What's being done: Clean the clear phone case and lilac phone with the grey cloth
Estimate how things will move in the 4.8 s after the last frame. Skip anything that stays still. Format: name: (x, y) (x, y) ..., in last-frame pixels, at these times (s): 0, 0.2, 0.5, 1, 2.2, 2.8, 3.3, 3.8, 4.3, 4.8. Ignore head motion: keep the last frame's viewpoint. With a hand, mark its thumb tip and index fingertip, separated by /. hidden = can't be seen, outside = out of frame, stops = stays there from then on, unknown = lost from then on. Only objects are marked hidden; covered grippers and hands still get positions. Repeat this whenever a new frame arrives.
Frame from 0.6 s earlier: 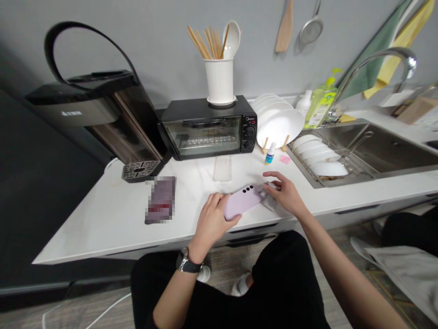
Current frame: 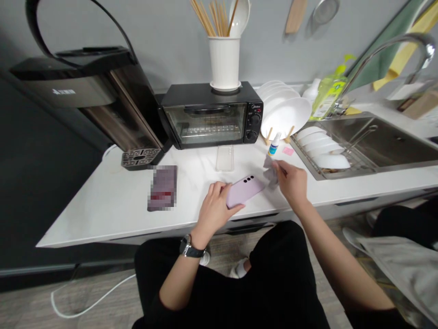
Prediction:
grey cloth: (271, 171) (259, 171) (235, 189) (236, 190) (252, 186) (249, 183) (249, 184) (257, 180) (259, 179) (261, 179)
left hand: (242, 207)/(236, 184) (240, 209)/(232, 178) (234, 206)/(228, 177) (234, 205)/(227, 177) (238, 209)/(227, 177) (233, 209)/(228, 177) stops
right hand: (273, 165)/(269, 165) (261, 178)/(255, 167) (226, 220)/(226, 195) (226, 227)/(224, 197) (244, 203)/(246, 184) (238, 204)/(241, 183) (238, 204)/(239, 184) (244, 201)/(246, 182) (243, 198)/(248, 179) (246, 199)/(249, 179)

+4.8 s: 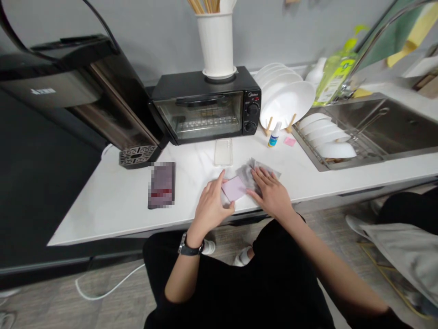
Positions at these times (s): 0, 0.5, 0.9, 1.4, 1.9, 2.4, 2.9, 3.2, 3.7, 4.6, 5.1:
grey cloth: (257, 175) (255, 178) (254, 184) (249, 184) (249, 186) (238, 189) (236, 192) (238, 184) (242, 179) (256, 178) (249, 177)
right hand: (244, 193)/(248, 173) (241, 196)/(244, 175) (246, 200)/(246, 181) (243, 201)/(244, 182) (244, 201)/(243, 182) (242, 204)/(238, 186) (239, 207)/(236, 188) (229, 205)/(233, 181) (232, 198)/(236, 176) (244, 195)/(246, 175) (238, 196)/(241, 175)

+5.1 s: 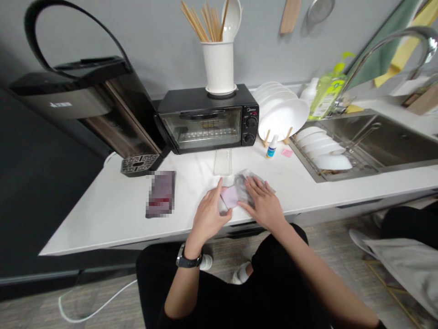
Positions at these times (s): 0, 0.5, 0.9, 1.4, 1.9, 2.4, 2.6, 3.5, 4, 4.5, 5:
grey cloth: (248, 186) (243, 187) (251, 185) (251, 186) (252, 186) (232, 191) (231, 199) (230, 199) (244, 191) (233, 199) (234, 196)
right hand: (237, 205)/(241, 185) (232, 210)/(236, 187) (239, 204)/(243, 184) (240, 205)/(244, 184) (242, 204)/(245, 183) (227, 211)/(227, 189) (233, 220)/(229, 198) (219, 225)/(219, 201) (241, 206)/(242, 188) (235, 220)/(231, 197) (234, 219)/(233, 194)

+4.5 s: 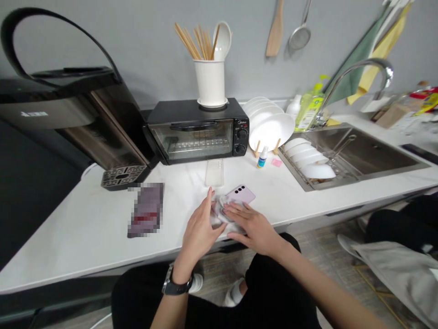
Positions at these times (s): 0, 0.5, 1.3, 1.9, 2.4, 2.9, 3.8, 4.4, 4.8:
grey cloth: (227, 211) (227, 208) (229, 195) (220, 208) (232, 205) (218, 209) (232, 203) (233, 200) (237, 197)
left hand: (224, 221)/(211, 187) (225, 221)/(212, 187) (223, 219)/(212, 187) (226, 219)/(212, 187) (224, 217)/(218, 199) (218, 219)/(223, 209) (218, 215)/(223, 208) (218, 214)/(223, 208) (221, 213)/(224, 208)
right hand: (228, 233)/(224, 209) (228, 233)/(226, 206) (216, 219)/(227, 192) (215, 231)/(216, 201) (227, 225)/(229, 198) (221, 228)/(212, 203) (225, 216)/(228, 194) (225, 205)/(229, 197) (231, 194)/(236, 199)

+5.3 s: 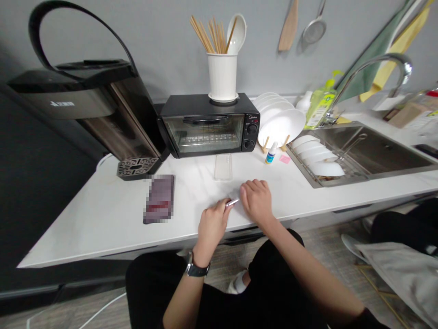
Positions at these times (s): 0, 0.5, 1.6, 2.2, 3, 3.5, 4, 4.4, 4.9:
lilac phone: (240, 198) (250, 191) (240, 206) (240, 204) (239, 192) (238, 203) (240, 192) (238, 199) (239, 193)
grey cloth: (240, 195) (226, 203) (244, 199) (247, 198) (232, 208) (246, 196) (236, 207) (245, 195) (235, 209)
left hand: (228, 205)/(230, 203) (232, 203)/(234, 215) (229, 210)/(236, 204) (224, 210)/(233, 204) (218, 214)/(229, 206) (223, 211)/(233, 202) stops
right hand: (240, 188)/(241, 195) (233, 198)/(233, 198) (257, 202)/(239, 197) (252, 210)/(238, 196) (233, 247)/(229, 198) (240, 224)/(235, 191) (241, 220)/(236, 197) (241, 229)/(237, 192) (241, 243)/(236, 194)

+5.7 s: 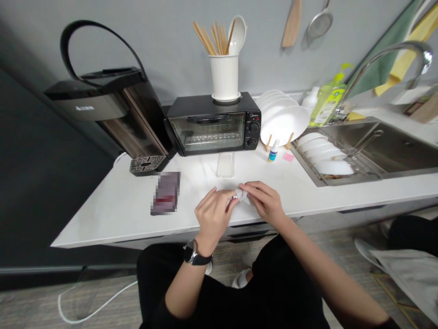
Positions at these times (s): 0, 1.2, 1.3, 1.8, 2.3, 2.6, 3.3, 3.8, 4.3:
lilac phone: (237, 196) (241, 192) (243, 190) (240, 187) (242, 188) (240, 187) (238, 186) (245, 194) (243, 192)
grey cloth: (243, 195) (251, 179) (249, 182) (240, 187) (245, 186) (239, 188) (245, 184) (249, 193) (248, 187)
left hand: (236, 197)/(236, 195) (231, 197)/(240, 188) (233, 197)/(240, 188) (225, 198)/(235, 185) (227, 198)/(238, 186) (225, 199)/(236, 184) (226, 197)/(235, 182) (226, 202)/(240, 187) (229, 199)/(239, 187)
right hand: (249, 196)/(238, 186) (247, 198)/(238, 194) (258, 183)/(246, 183) (248, 186)/(239, 183) (246, 188)/(238, 184) (249, 191)/(236, 181) (250, 187)/(252, 166) (261, 191)/(251, 189) (254, 189)/(246, 184)

